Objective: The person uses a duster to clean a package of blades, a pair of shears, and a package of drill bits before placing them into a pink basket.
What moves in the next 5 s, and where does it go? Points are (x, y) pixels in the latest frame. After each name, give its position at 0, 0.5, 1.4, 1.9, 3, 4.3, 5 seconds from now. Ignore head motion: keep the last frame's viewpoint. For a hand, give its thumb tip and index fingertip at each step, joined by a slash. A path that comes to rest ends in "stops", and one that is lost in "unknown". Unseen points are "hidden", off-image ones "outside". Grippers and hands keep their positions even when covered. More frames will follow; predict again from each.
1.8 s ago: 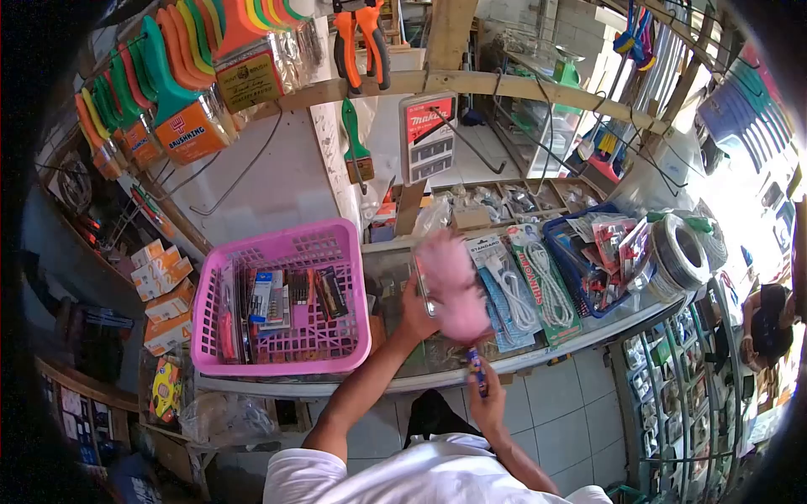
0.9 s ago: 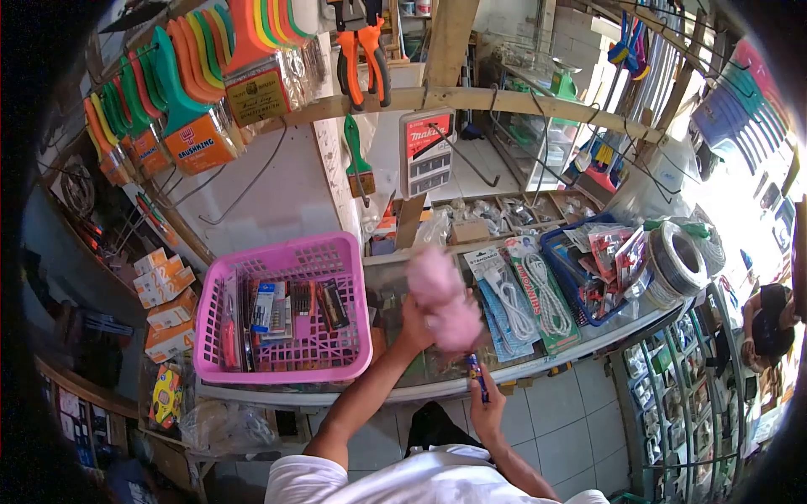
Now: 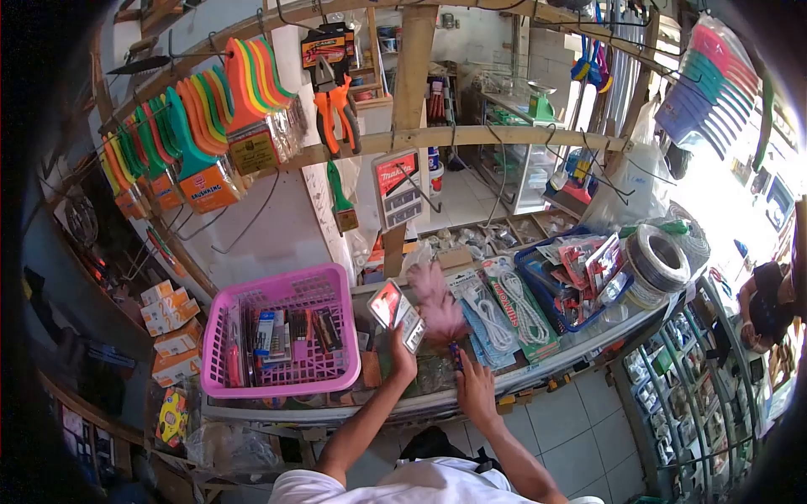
red Makita blade package: (396, 316) (419, 299) (460, 255) (444, 256) (398, 191) (399, 184) (399, 182)
left hand: (400, 324)/(405, 312) (417, 319)/(426, 301) (433, 239)/(435, 214) (437, 254)/(437, 230) (398, 299)/(393, 289) (402, 361)/(402, 353) (403, 362)/(408, 356)
right hand: (460, 375)/(464, 352) (467, 361)/(470, 344) (498, 308)/(484, 293) (475, 300)/(461, 295) (417, 220)/(414, 230) (401, 204)/(417, 201) (399, 197)/(417, 201)

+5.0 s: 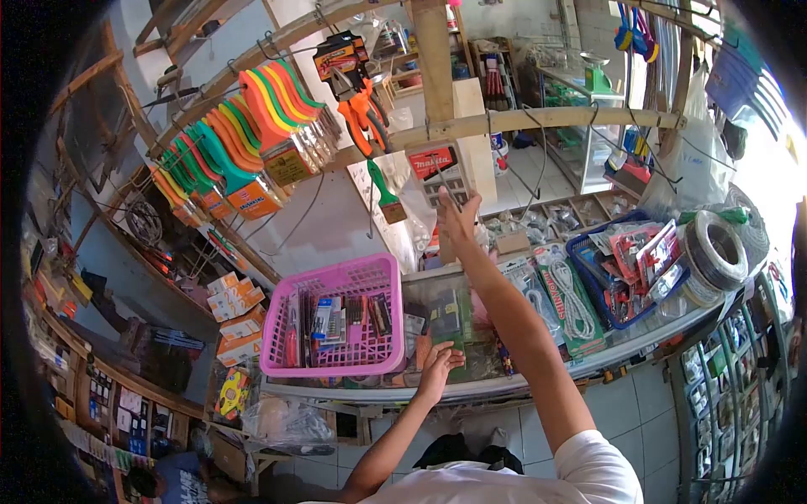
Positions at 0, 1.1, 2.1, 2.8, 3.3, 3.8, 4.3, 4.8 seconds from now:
packaged red-handled shears: (291, 330) (291, 330) (300, 306) (376, 371) (447, 360) (437, 343) stops
left hand: (446, 350)/(453, 343) (275, 328)/(273, 318) (289, 332)/(289, 317) (335, 378)/(373, 407) (415, 359)/(459, 379) (415, 351)/(447, 348) stops
right hand: (440, 189)/(463, 190) (302, 317)/(307, 315) (299, 301)/(307, 314) (419, 348)/(427, 340) (491, 360)/(503, 351) (534, 312)/(543, 303) (535, 131)/(538, 142) (548, 129)/(541, 136)

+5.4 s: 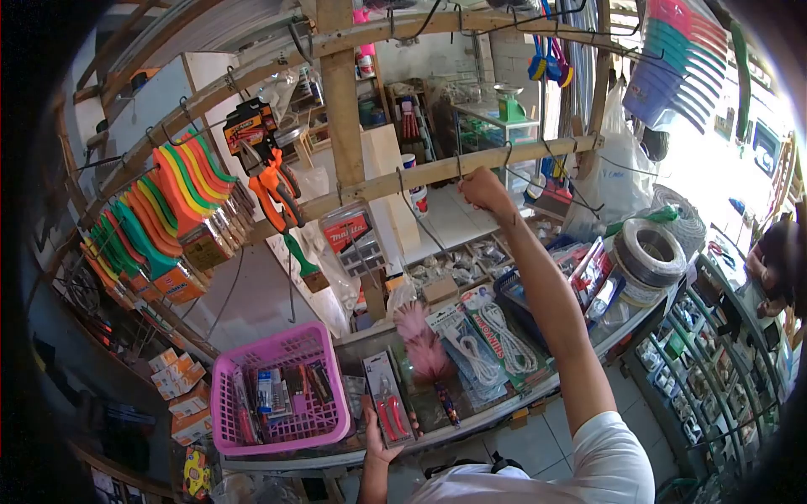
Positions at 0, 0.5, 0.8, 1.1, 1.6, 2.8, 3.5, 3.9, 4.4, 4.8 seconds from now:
pink feather duster: (426, 355) (426, 355) (426, 355) (426, 355) (426, 354) (442, 403) (451, 430) (460, 419) (456, 436) (463, 391)
right hand: (463, 185)/(464, 195) (462, 185)/(463, 196) (466, 176)/(466, 189) (508, 252)/(501, 256) (436, 409)/(440, 384) (490, 412)/(486, 404) (506, 433)/(500, 423) (513, 425)/(510, 415) (511, 427)/(507, 418) (512, 412)/(510, 405)

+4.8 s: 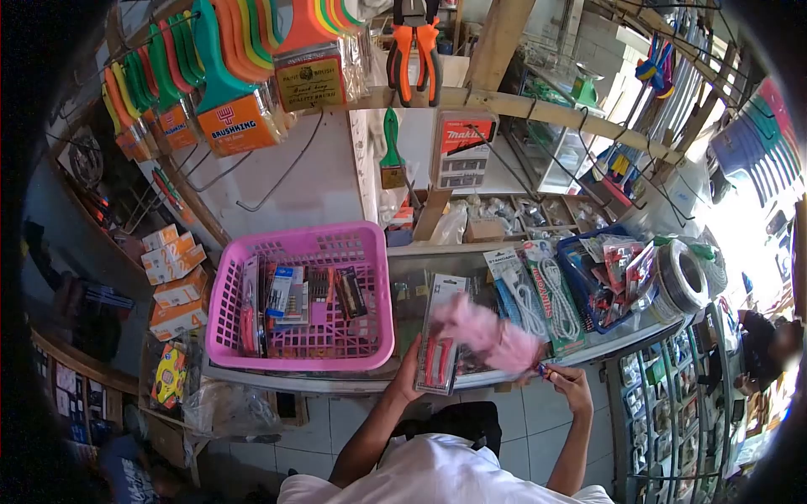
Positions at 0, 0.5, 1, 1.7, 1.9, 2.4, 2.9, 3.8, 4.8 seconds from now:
pink feather duster: (499, 340) (491, 339) (497, 343) (495, 352) (502, 348) (506, 355) (489, 391) (482, 387) (485, 382)
left hand: (422, 337)/(453, 339) (426, 336)/(458, 344) (425, 338)/(459, 346) (423, 336)/(456, 342) (423, 342)/(449, 336) (424, 335)/(451, 341) (419, 332)/(451, 340) (430, 349)/(440, 354) (419, 334)/(455, 339)
right hand: (552, 376)/(548, 368) (550, 367)/(546, 359) (555, 369)/(552, 358) (552, 384)/(549, 374) (554, 386)/(553, 374) (560, 393)/(559, 379) (551, 399)/(547, 389) (547, 399)/(542, 387) (549, 392)/(546, 382)

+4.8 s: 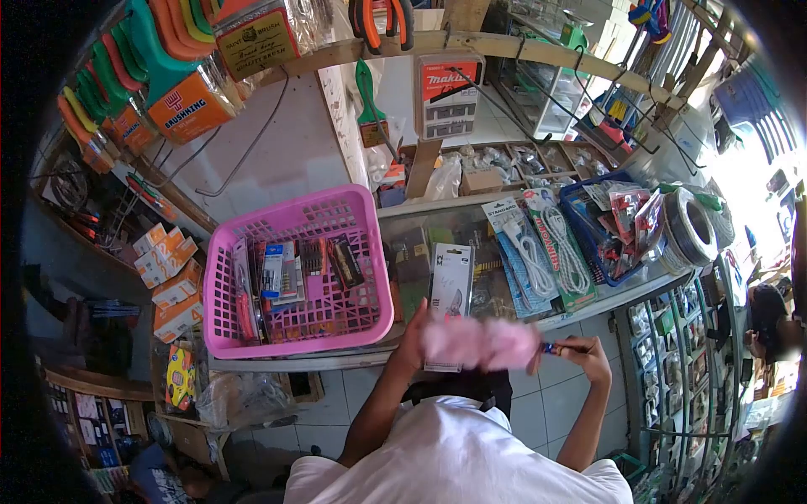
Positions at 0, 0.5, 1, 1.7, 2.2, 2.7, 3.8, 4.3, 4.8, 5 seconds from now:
pink feather duster: (494, 344) (492, 312) (490, 313) (492, 351) (492, 356) (488, 352) (471, 305) (494, 267) (433, 271) (500, 319)
packaged red-handled shears: (448, 307) (446, 309) (444, 308) (440, 299) (438, 298) (437, 299) (443, 307) (430, 316) (448, 344) (470, 338)
left hand: (420, 299)/(459, 301) (419, 299)/(459, 306) (421, 318)/(451, 296) (410, 298)/(451, 299) (415, 293)/(453, 296) (417, 292)/(451, 295) (418, 300)/(454, 303) (417, 305)/(452, 316) (431, 327)/(462, 327) (460, 321)/(464, 308)
right hand: (562, 351)/(558, 341) (558, 333)/(554, 323) (552, 338)/(547, 329) (557, 351)/(552, 345) (561, 352)/(557, 345) (562, 353)/(557, 347) (548, 328)/(542, 321) (540, 318)/(537, 304) (477, 304)/(474, 283) (491, 300)/(489, 277)

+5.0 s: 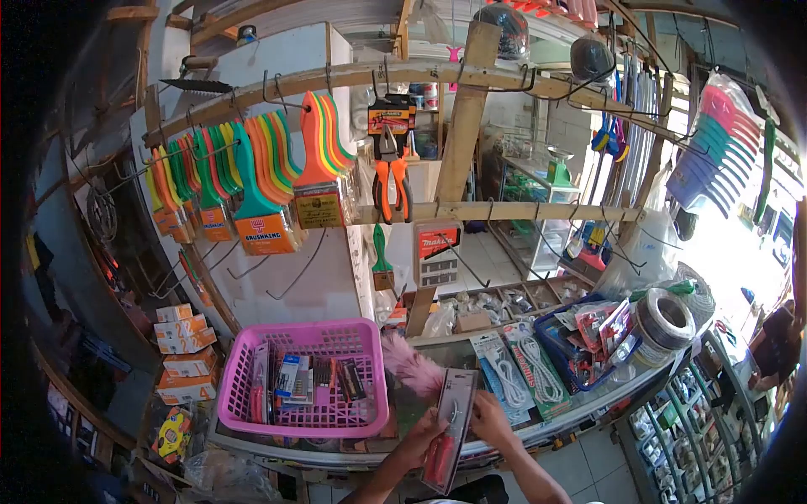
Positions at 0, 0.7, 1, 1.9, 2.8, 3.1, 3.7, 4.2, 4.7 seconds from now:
packaged red-handled shears: (449, 430) (516, 310) (549, 224) (550, 217) (464, 150) (450, 145) (460, 156) stops
left hand: (442, 420)/(447, 413) (522, 309)/(503, 279) (559, 190)/(537, 180) (550, 154)/(529, 152) (463, 131)/(445, 126) (448, 145)/(430, 138) (514, 323)/(494, 282) (290, 377)/(284, 378) (279, 388)/(246, 365)
right hand: (470, 408)/(468, 390) (555, 395)/(563, 319) (595, 251)/(596, 190) (597, 206)/(577, 168) (474, 153)/(474, 162) (480, 157)/(488, 152) (584, 410)/(563, 394) (491, 439)/(475, 435) (459, 423)/(457, 409)

